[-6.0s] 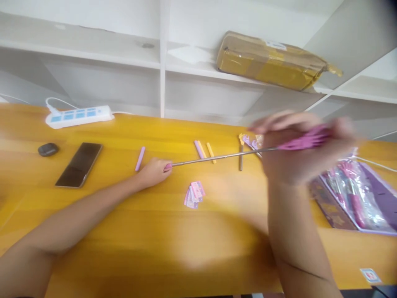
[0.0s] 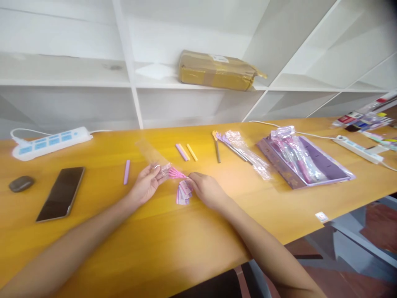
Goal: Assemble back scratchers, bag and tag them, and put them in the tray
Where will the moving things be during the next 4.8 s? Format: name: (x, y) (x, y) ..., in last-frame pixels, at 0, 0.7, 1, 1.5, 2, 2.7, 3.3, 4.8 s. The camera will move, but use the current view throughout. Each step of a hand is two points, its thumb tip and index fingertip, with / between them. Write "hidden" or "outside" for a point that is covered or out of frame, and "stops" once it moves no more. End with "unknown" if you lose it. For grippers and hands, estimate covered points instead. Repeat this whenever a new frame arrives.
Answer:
pink telescopic back scratcher: (185, 177) (187, 179) (186, 181) (169, 175) (168, 175) (167, 170) (167, 169) (168, 166)
clear plastic bag: (156, 160) (165, 164) (168, 167) (159, 169) (147, 160) (163, 163) stops
left hand: (162, 166)/(160, 166) (169, 172)/(167, 169) (173, 176)/(173, 171) (176, 181)/(176, 179) (160, 163)/(164, 166) (181, 190)/(184, 196) (182, 194)/(184, 194) (180, 188)/(182, 194)
right hand: (188, 178)/(192, 185) (189, 181)/(192, 187) (187, 183)/(187, 186) (184, 188)/(184, 191) (186, 194)/(179, 186) (178, 204)/(187, 189) (179, 203)/(182, 189) (183, 196)/(183, 196)

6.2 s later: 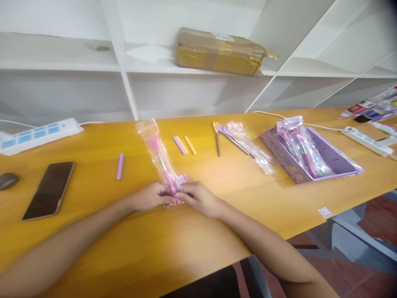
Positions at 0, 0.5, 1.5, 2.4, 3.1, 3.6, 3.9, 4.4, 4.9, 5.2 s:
pink telescopic back scratcher: (164, 166) (172, 166) (171, 218) (166, 236) (170, 244) (170, 244) stops
clear plastic bag: (162, 161) (171, 162) (169, 213) (167, 228) (171, 233) (171, 233) (173, 233) (175, 233) stops
pink paper tag: hidden hidden (183, 183) (184, 182) (188, 175) (190, 181) (182, 178) (177, 176) (175, 181) (176, 185)
left hand: (178, 202)/(175, 205) (176, 198)/(174, 209) (163, 168)/(165, 167) (166, 170)/(165, 172) (169, 176)/(168, 176) (170, 179)/(173, 182) (169, 177)/(175, 178) (164, 172)/(178, 177) (161, 169)/(180, 176) (160, 171)/(178, 176)
right hand: (176, 196)/(178, 202) (177, 201)/(175, 208) (187, 266)/(180, 270) (185, 191)/(188, 180) (189, 177)/(183, 164) (187, 179)/(187, 175) (188, 177)/(190, 177) (184, 178)/(186, 177) (186, 181)/(179, 178) (186, 183)/(177, 181)

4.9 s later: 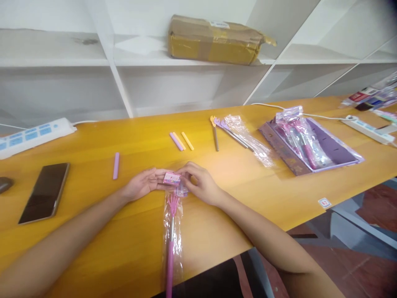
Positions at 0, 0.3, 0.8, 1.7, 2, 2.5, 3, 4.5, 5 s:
pink telescopic back scratcher: (171, 243) (171, 243) (171, 243) (173, 242) (173, 242) (173, 242) (170, 240) (173, 224) hidden
clear plastic bag: (173, 232) (173, 232) (174, 232) (175, 233) (174, 233) (175, 233) (171, 231) (172, 221) hidden
pink paper tag: (172, 179) (172, 182) (171, 185) (173, 185) (173, 185) (174, 184) (169, 180) (165, 169) hidden
left hand: (157, 167)/(176, 174) (156, 169)/(174, 173) (157, 168)/(175, 173) (157, 168)/(176, 172) (157, 169)/(175, 172) (166, 179)/(175, 166) (171, 184)/(174, 180) (164, 171)/(166, 167) (158, 165)/(166, 166)
right hand: (183, 178)/(176, 175) (182, 180)/(173, 178) (182, 186)/(174, 183) (182, 185)/(173, 179) (184, 184)/(171, 178) (185, 181)/(174, 176) (185, 188)/(171, 186) (170, 204)/(173, 205) (279, 125)/(264, 126)

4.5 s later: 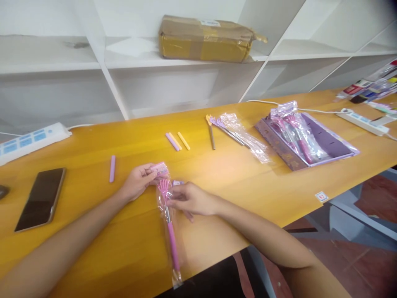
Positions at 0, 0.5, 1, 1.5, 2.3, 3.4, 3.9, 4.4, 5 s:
pink telescopic back scratcher: (170, 225) hidden (328, 132) (305, 137) (296, 133) stops
clear plastic bag: (169, 222) hidden (337, 119) (305, 128) (296, 129) stops
pink paper tag: (159, 171) hidden (361, 86) (306, 104) (298, 104) stops
purple-headed metal scratcher shaft: (228, 132) (228, 132) (228, 132) (228, 132) (228, 132) (165, 140) (189, 142) (187, 145) (187, 146)
purple handle grip: (172, 142) (172, 142) (172, 142) (172, 142) (172, 142) (151, 167) (162, 176) stops
left hand: (160, 172)/(163, 168) (154, 167)/(162, 167) (156, 168)/(163, 172) (157, 169)/(163, 174) (157, 169)/(163, 176) (154, 165)/(155, 174) (162, 178)/(160, 187) (163, 179)/(157, 189) (163, 178)/(156, 189)
right hand: (166, 206)/(170, 206) (270, 122)/(256, 124) (327, 124)/(323, 128) (291, 115)/(290, 113) (227, 121)/(228, 125) (157, 143)/(168, 154) (190, 114)/(197, 135) (183, 118)/(190, 141) (184, 121)/(188, 144)

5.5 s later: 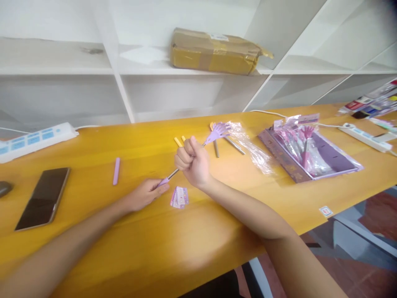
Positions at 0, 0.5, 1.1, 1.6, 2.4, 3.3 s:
purple-headed metal scratcher shaft: (193, 155) (189, 151) (194, 153) (191, 154) (183, 160) (178, 168)
left hand: (169, 184)/(157, 194) (170, 187)/(154, 191) (169, 193)/(153, 192) (168, 193)/(153, 192) (170, 193)/(155, 193) (172, 194)/(156, 193)
right hand: (196, 134)/(192, 154) (187, 133)/(190, 147) (212, 122)/(206, 125) (205, 126)/(199, 133) (190, 141)/(185, 146) (181, 154)/(176, 160)

